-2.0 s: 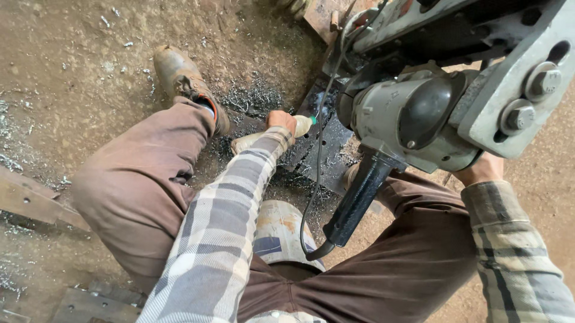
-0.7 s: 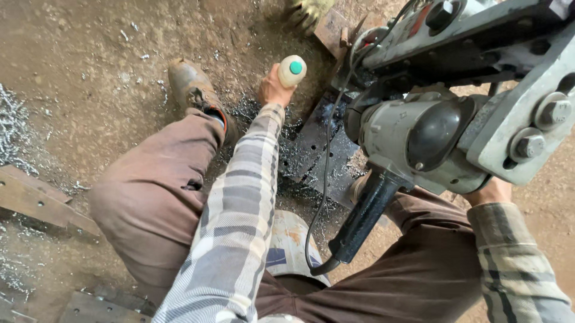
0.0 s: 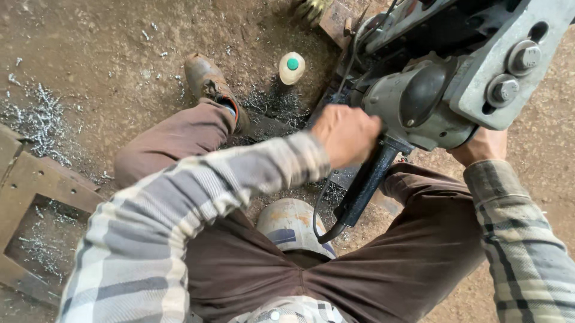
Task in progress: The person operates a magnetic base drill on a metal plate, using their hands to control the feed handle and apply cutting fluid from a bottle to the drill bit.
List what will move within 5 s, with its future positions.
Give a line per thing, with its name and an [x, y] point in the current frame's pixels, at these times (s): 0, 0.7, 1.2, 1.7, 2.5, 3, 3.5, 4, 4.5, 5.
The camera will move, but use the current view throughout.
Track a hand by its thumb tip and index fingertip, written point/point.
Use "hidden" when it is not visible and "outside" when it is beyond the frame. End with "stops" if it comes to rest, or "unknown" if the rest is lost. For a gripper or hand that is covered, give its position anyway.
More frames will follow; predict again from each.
left hand: [362, 130]/[363, 133] [358, 243]/[347, 240] [356, 240]/[349, 237] [357, 240]/[351, 238] [354, 242]/[350, 237] [353, 241]/[349, 239] [346, 253]/[342, 248] [344, 237]/[341, 238] [353, 239]/[346, 236] [349, 237]/[344, 236]
right hand: [447, 117]/[454, 104] [437, 131]/[445, 112] [437, 132]/[448, 113] [441, 129]/[452, 112] [442, 128]/[450, 111] [443, 127]/[450, 112] [443, 139]/[443, 129] [462, 120]/[463, 111] [445, 120]/[445, 130] [443, 120]/[440, 129]

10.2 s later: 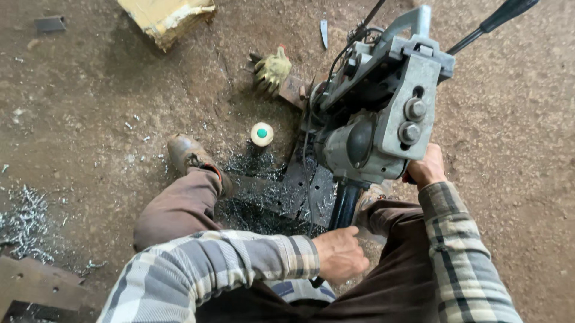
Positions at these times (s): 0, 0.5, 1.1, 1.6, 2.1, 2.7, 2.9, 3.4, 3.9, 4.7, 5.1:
left hand: [347, 269]/[341, 266] [346, 266]/[338, 264] [344, 276]/[343, 273] [353, 270]/[351, 267] [355, 268]/[355, 264] [349, 287]/[344, 280] [346, 285]/[341, 277] [346, 284]/[342, 278] [347, 286]/[340, 278] [344, 276]/[340, 271] [342, 278]/[338, 271]
right hand: [402, 145]/[400, 156] [403, 148]/[401, 158] [403, 143]/[400, 154] [396, 147]/[394, 158] [410, 154]/[408, 166] [405, 163]/[404, 172] [404, 159]/[403, 170] [404, 160]/[403, 171] [402, 159]/[401, 170] [403, 155]/[402, 166] [402, 153]/[401, 165]

